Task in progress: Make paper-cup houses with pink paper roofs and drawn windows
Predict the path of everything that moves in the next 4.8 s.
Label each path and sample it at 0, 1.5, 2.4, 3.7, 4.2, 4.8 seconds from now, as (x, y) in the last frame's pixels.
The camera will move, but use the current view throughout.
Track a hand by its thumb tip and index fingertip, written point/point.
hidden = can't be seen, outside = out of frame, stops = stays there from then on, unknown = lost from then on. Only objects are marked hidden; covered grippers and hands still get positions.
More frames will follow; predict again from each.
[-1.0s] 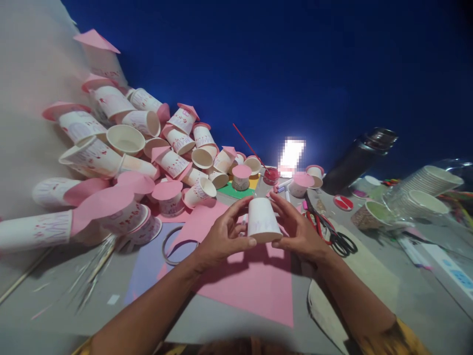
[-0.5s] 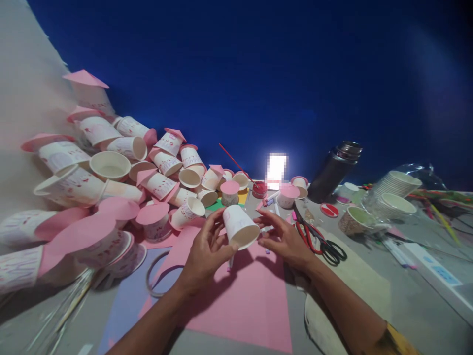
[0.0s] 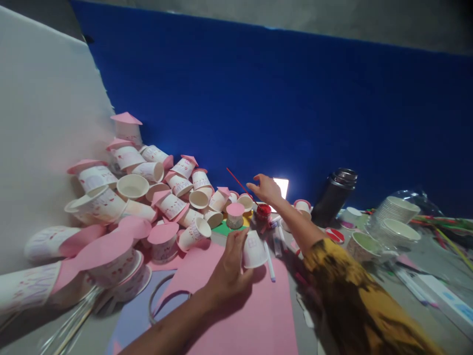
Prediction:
long red paintbrush: (244, 188) (302, 235) (300, 245) stops
left hand: (248, 267)/(253, 229) (257, 263)/(246, 232) (258, 272)/(251, 235) stops
right hand: (249, 183)/(254, 179) (299, 234)/(300, 236) (290, 247)/(291, 247) stops

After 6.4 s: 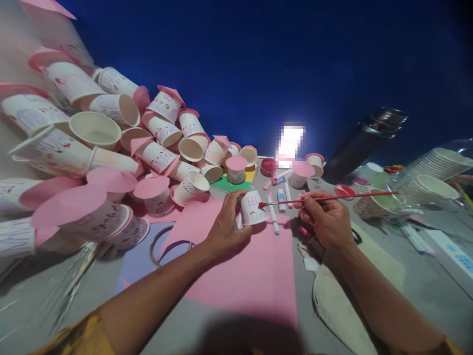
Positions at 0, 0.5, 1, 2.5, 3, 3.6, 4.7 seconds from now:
white paper cup with drawn windows: hidden hidden (253, 209) hidden (253, 208) (254, 209) (271, 237)
long red paintbrush: (322, 199) (322, 200) (323, 199) (324, 198) (325, 199) (329, 196) (339, 224)
right hand: (304, 197)/(304, 198) (303, 198)/(304, 200) (303, 198)/(303, 200) (306, 197)/(306, 198) (307, 197)/(306, 199) (311, 194)/(311, 196) (310, 203)/(307, 187)

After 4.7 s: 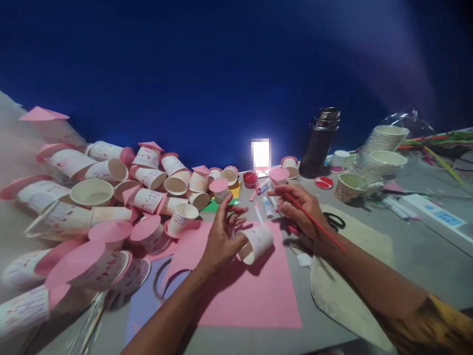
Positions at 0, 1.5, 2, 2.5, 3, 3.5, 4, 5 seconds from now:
white paper cup with drawn windows: (256, 243) (252, 226) (241, 224) (234, 229) stops
long red paintbrush: (307, 215) (271, 226) (320, 198) (294, 204) stops
left hand: (251, 232)/(233, 194) (246, 245)/(246, 205) (234, 242)/(233, 210) (237, 244)/(230, 213) (237, 244)/(231, 213) (237, 245)/(232, 213) stops
right hand: (279, 203)/(277, 190) (266, 239)/(251, 212) (306, 191)/(288, 191) (276, 209)/(276, 211) stops

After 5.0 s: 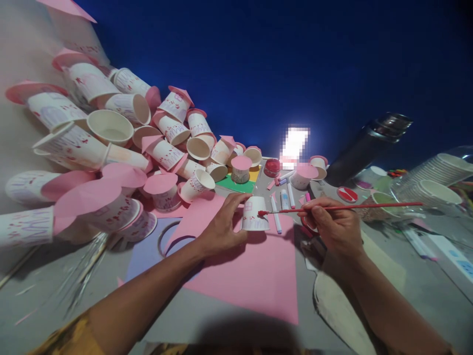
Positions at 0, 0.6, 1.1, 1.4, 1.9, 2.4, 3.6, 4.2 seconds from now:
right hand: (311, 206)/(305, 209) (312, 206)/(306, 209) (316, 204)/(310, 205) (315, 204)/(308, 207) (322, 202)/(313, 205) stops

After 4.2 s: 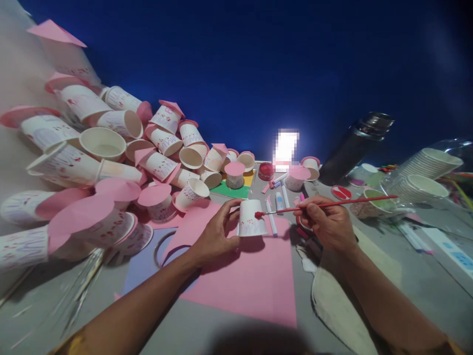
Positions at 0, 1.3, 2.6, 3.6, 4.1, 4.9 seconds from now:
long red paintbrush: (320, 206) (333, 203) (335, 204) (327, 203) (320, 204) (320, 205)
left hand: (241, 241)/(245, 205) (242, 241)/(247, 205) (245, 243)/(248, 206) (244, 243)/(243, 200) (248, 244)/(244, 205) (248, 248)/(246, 207)
right hand: (308, 204)/(303, 206) (317, 202)/(310, 206) (319, 203)/(311, 207) (315, 201)/(309, 203) (310, 202)/(304, 204) (310, 202)/(306, 205)

